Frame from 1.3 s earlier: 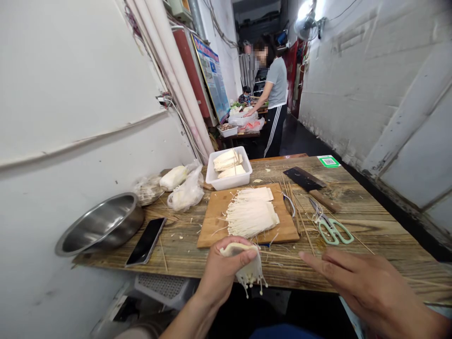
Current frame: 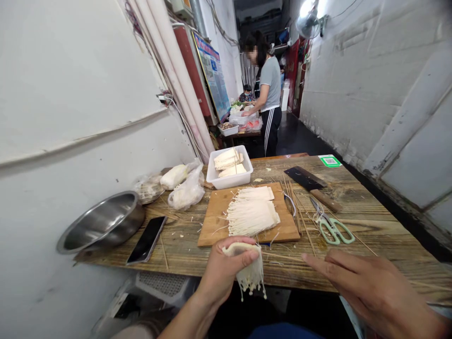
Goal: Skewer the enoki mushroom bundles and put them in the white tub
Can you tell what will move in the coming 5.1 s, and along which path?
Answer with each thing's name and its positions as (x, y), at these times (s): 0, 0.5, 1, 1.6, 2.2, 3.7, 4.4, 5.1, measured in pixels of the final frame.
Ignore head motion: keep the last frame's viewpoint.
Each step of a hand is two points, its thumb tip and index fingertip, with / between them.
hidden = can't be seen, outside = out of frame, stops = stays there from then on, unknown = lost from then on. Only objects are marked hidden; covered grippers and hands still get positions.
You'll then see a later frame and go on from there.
enoki mushroom bundle: (249, 268) (251, 270) (254, 270) (254, 272) (254, 275) (272, 283) (276, 281) (280, 292)
bamboo skewer: (293, 259) (294, 259) (294, 259) (292, 258) (293, 257) (294, 265) (296, 267) (299, 276)
left hand: (259, 252)/(253, 244) (262, 255)/(256, 246) (265, 255)/(260, 242) (266, 256)/(260, 251) (264, 257)/(261, 250) (279, 268)/(279, 264) (275, 267)/(281, 264) (281, 275)/(288, 275)
right hand: (338, 273)/(303, 258) (342, 273)/(304, 260) (334, 271)/(302, 258) (330, 264)/(299, 253) (329, 265)/(299, 253) (322, 275)/(292, 264) (320, 275)/(291, 265) (316, 282)/(300, 288)

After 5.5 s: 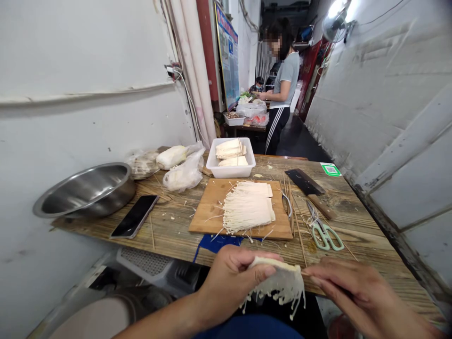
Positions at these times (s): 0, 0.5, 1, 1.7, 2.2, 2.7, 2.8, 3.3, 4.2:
enoki mushroom bundle: (280, 281) (283, 292) (286, 281) (289, 297) (287, 297) (285, 294) (285, 292) (273, 289) hidden
bamboo skewer: (304, 272) (304, 279) (307, 272) (312, 280) (316, 284) (309, 281) (309, 281) (298, 266) (275, 230)
left hand: (278, 271)/(284, 267) (284, 279)/(290, 278) (278, 270)/(286, 261) (283, 280)/(292, 277) (284, 279)/(295, 278) (283, 277)/(293, 279) (283, 277)/(293, 281) (275, 261)/(281, 261) unknown
right hand: (319, 281)/(300, 277) (319, 292)/(298, 286) (318, 281)/(295, 267) (320, 290)/(299, 279) (329, 295)/(298, 284) (318, 286)/(290, 277) (317, 286)/(290, 277) (304, 275)/(287, 265) (277, 232)/(276, 245)

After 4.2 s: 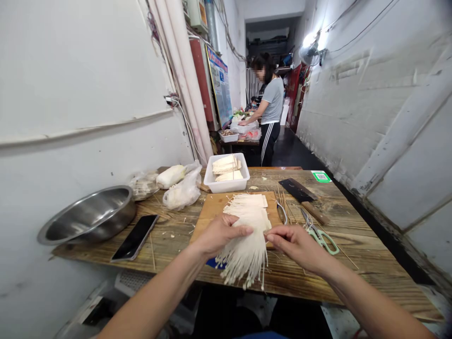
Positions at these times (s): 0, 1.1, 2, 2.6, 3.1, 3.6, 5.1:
enoki mushroom bundle: hidden (232, 164) (224, 181) (217, 169) (222, 167) (221, 164) (225, 165)
bamboo skewer: (266, 235) (243, 160) (240, 163) (238, 145) (244, 147) (233, 160) hidden
right hand: (266, 236)/(268, 250) (252, 168)/(249, 173) (251, 163)/(248, 169) (255, 146)/(252, 140) (260, 148)/(266, 151) (243, 166)/(240, 170) (252, 169)/(254, 169)

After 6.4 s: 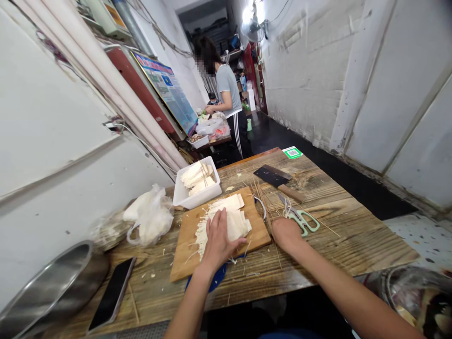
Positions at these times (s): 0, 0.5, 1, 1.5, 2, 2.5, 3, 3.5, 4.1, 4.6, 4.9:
enoki mushroom bundle: (232, 229) (232, 229) (220, 241) (200, 243) (177, 236) (190, 259) (214, 267) (212, 268) (214, 270) (218, 285) (223, 288)
bamboo skewer: hidden (277, 216) (276, 210) (237, 225) (215, 231) (206, 232) (241, 240) (245, 244) (247, 246) (256, 259) (258, 265)
left hand: (242, 236)/(225, 208) (241, 243)/(225, 206) (231, 235)/(229, 228) (195, 230)/(194, 230) (152, 229)/(161, 221) (157, 245)/(170, 233) (190, 250)/(198, 238) (194, 256)/(203, 246) (196, 258)/(205, 248) (206, 276)/(210, 264) (209, 281)/(213, 270)

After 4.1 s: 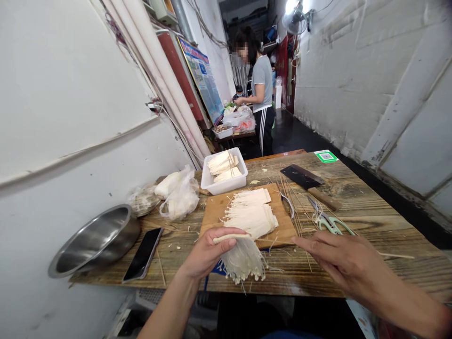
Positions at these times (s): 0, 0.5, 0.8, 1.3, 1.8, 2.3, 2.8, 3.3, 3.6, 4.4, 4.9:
enoki mushroom bundle: (242, 257) (245, 272) (249, 276) (250, 276) (253, 278) (251, 276) (267, 311) (270, 317) (270, 315) (274, 319) (276, 321)
bamboo skewer: (291, 241) (301, 256) (305, 262) (303, 265) (302, 265) (298, 262) (294, 292) (294, 297) (294, 300) (300, 301) (302, 303)
left hand: (237, 240)/(244, 234) (248, 260)/(251, 250) (253, 266)/(255, 256) (257, 268)/(259, 260) (261, 269)/(263, 262) (261, 262)/(262, 256) (274, 303)/(275, 287) (277, 304)/(281, 298) (279, 301)/(281, 295) (277, 303)/(283, 295) (280, 306)/(286, 300)
right hand: (315, 249)/(294, 243) (334, 268)/(304, 256) (338, 273)/(306, 261) (336, 276)/(303, 261) (337, 274)/(305, 265) (327, 273)/(298, 262) (327, 312)/(289, 287) unknown

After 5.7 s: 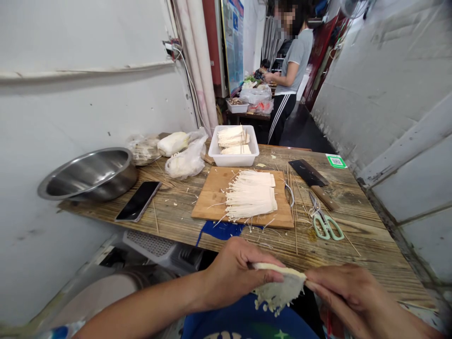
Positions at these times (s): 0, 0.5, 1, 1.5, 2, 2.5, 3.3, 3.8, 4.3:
enoki mushroom bundle: (280, 286) (278, 278) (276, 282) (279, 288) (279, 287) (278, 283) (280, 286) (274, 280) (276, 271)
bamboo skewer: (307, 281) (308, 274) (306, 273) (312, 279) (310, 276) (315, 273) (319, 275) (315, 268) (310, 263)
left hand: (286, 278)/(290, 271) (281, 270)/(283, 265) (281, 272)/(283, 264) (281, 274)/(285, 267) (284, 274)/(286, 270) (275, 258)/(284, 256) (279, 258)/(288, 265) (286, 265)/(294, 252) (282, 258)/(282, 252)
right hand: (312, 287)/(317, 311) (328, 289)/(302, 279) (321, 283)/(299, 280) (330, 289)/(307, 280) (318, 288)/(307, 298) (319, 284)/(300, 280) (320, 285)/(300, 281) (314, 272)/(313, 286) (323, 274)/(308, 278)

